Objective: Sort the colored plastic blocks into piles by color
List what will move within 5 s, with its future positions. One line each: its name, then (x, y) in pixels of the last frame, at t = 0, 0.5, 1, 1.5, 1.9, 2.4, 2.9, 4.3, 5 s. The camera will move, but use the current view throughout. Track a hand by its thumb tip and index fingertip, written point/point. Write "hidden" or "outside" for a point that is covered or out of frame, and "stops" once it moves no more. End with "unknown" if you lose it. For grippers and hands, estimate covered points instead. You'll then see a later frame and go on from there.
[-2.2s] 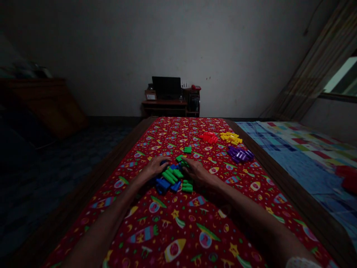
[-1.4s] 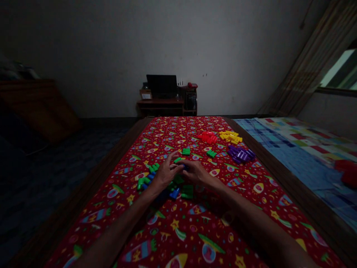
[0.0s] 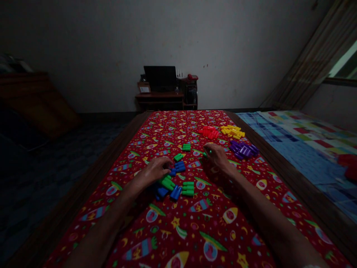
green plastic block: (167, 182) (182, 159) (202, 150) (204, 154) (204, 154) (204, 154) (202, 152) hidden hidden
left hand: (172, 172)/(173, 168) (178, 158)/(176, 155) (181, 166)/(184, 163) (182, 167)/(185, 166) (178, 161)/(181, 160) (188, 152)/(192, 144) (202, 159)/(203, 153) (198, 148)/(197, 142) (197, 156)/(194, 144)
right hand: (205, 151)/(202, 154) (185, 162)/(182, 159) (205, 151)/(202, 146) (217, 147)/(213, 143) (217, 148)/(214, 144) (188, 170)/(182, 167) (211, 155)/(208, 154) (205, 152)/(201, 151) (201, 156)/(195, 150)

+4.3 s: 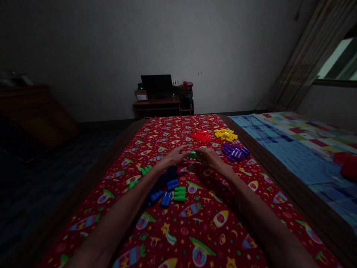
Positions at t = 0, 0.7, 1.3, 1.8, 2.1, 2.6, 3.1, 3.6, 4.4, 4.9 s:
green plastic block: (180, 194) (180, 194) (180, 194) (180, 194) (180, 194) (180, 194) (180, 194) (180, 194) (203, 160) (206, 164)
green plastic block: (146, 170) (146, 170) (147, 171) (175, 168) (212, 149) hidden hidden hidden hidden hidden
green plastic block: (133, 185) (133, 185) (133, 185) (133, 185) (133, 185) (136, 184) (181, 157) hidden hidden hidden
blue plastic block: (166, 199) (166, 199) (166, 199) (166, 199) (166, 199) (166, 199) (166, 199) (166, 199) (166, 199) (172, 193)
left hand: (190, 153)/(190, 147) (188, 160)/(186, 148) (149, 172)/(149, 168) (175, 169)/(176, 159) (141, 175)/(141, 172) (135, 188)/(135, 182) (180, 162)/(179, 155) (185, 156)/(187, 151) (153, 170)/(159, 165) (169, 198)/(170, 176)
right hand: (197, 157)/(193, 155) (193, 160)/(187, 155) (206, 150)/(206, 147) (183, 165)/(185, 168) (215, 148)/(216, 151) (213, 147)/(215, 152) (203, 148)/(206, 156) (183, 184)/(182, 183) (198, 164)/(193, 160) (177, 179)/(170, 174)

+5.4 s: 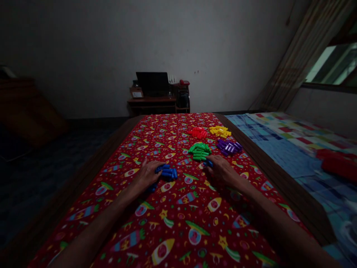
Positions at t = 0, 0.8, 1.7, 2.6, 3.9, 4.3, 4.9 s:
blue plastic block: (209, 163) (232, 165) (232, 165) hidden hidden hidden hidden
blue plastic block: hidden (190, 169) (224, 166) (224, 166) hidden hidden hidden
blue plastic block: hidden (166, 173) (182, 176) (190, 175) (221, 175) hidden hidden
blue plastic block: hidden (154, 168) (154, 168) (154, 168) (154, 168) (170, 163) hidden
right hand: (209, 168)/(204, 161) (193, 175)/(187, 168) (187, 183)/(179, 173) (196, 178)/(192, 176) (226, 155)/(225, 154) (221, 157)/(217, 156) (234, 171)/(229, 166)

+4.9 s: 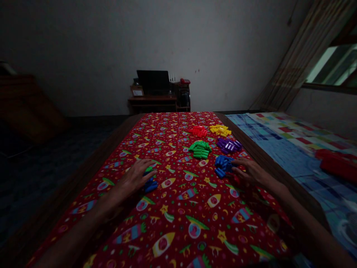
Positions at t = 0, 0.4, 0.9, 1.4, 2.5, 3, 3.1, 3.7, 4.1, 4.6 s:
green plastic block: (149, 170) (153, 168) (191, 173) (204, 147) hidden hidden hidden hidden hidden hidden
blue plastic block: (151, 186) (151, 186) (151, 186) hidden (150, 187) (180, 182) (187, 179) (220, 164) hidden hidden
blue plastic block: hidden hidden (141, 184) (141, 184) (139, 187) (156, 184) (159, 183) (179, 180) (213, 169) hidden
left hand: (154, 171)/(155, 165) (156, 172)/(158, 164) (188, 180)/(191, 158) (176, 175)/(180, 167) (149, 188)/(150, 180) (176, 181)/(178, 177) (180, 181)/(182, 176) (178, 183)/(182, 176) (207, 173)/(211, 164) (213, 171)/(217, 165)
right hand: (233, 168)/(229, 164) (232, 162)/(228, 157) (190, 176)/(187, 171) (202, 145)/(202, 146) (227, 164)/(223, 163) (191, 189)/(183, 180) (186, 196)/(177, 181) (227, 167)/(219, 159) (235, 158)/(229, 151) (222, 179)/(224, 156)

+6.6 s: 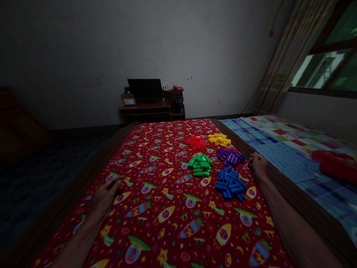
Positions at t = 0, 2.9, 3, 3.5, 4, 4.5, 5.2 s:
pile of red blocks: (196, 142) (196, 142) (196, 142) (165, 164) (149, 177) (149, 177) (122, 175)
pile of yellow blocks: (219, 139) (199, 149) (198, 148) (182, 166) (181, 166) (165, 167) (154, 159)
pile of purple blocks: (231, 157) (208, 166) (208, 165) (204, 166) (193, 172) (184, 163) (172, 160)
pile of green blocks: (200, 165) (200, 165) (200, 165) (196, 182) (194, 186) (176, 186) (164, 170)
pile of blue blocks: (230, 184) (230, 184) (230, 184) (230, 184) (222, 190) (205, 173) (174, 183)
left hand: (127, 180)/(123, 179) (123, 179)/(119, 181) (124, 180)/(122, 181) (125, 181)/(125, 180) (221, 229)/(229, 211) (204, 196)/(206, 192) (157, 189)/(164, 177)
right hand: (254, 152)/(250, 156) (192, 128)/(191, 135) (188, 132)/(186, 139) (190, 139)/(183, 147) (201, 150)/(194, 154) (218, 157)/(210, 156) (173, 155)/(173, 152)

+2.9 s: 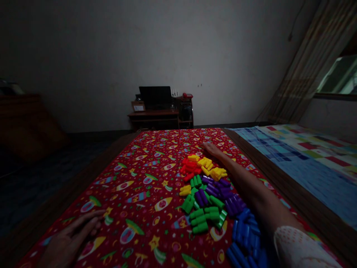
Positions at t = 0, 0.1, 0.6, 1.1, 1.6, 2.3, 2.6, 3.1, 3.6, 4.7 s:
pile of red blocks: (190, 168) (190, 168) (155, 208) outside outside outside hidden hidden outside (41, 204)
pile of yellow blocks: (209, 167) (207, 166) (185, 199) (183, 196) (160, 200) (147, 185) (133, 182) (122, 197) (130, 181) (130, 177)
pile of purple blocks: (221, 194) (221, 193) (217, 203) (201, 207) (187, 194) (172, 186) (160, 188) (140, 191) (136, 198) (120, 198)
pile of green blocks: (202, 208) (202, 208) (204, 242) (200, 243) (171, 240) (153, 210) (125, 231) (109, 239) (94, 248) (74, 254)
pile of blue blocks: (247, 240) (247, 240) (247, 240) (247, 250) (218, 211) (172, 220) (156, 236) (165, 223) (150, 222) (129, 231)
left hand: (100, 214)/(99, 213) (102, 214)/(102, 213) (102, 217)/(107, 210) outside (218, 266)/(222, 255) (144, 237)/(157, 216) (125, 232)/(132, 205) (150, 266)/(163, 235) (106, 216)/(108, 189) (114, 164)/(131, 167)
right hand: (201, 139)/(199, 147) (196, 145)/(193, 153) (197, 160)/(188, 168) (213, 177)/(203, 178) (242, 195)/(227, 185) (174, 179)/(174, 172) (129, 184)/(128, 179) (152, 172)/(154, 179) outside/(161, 220) (122, 172)/(120, 175)

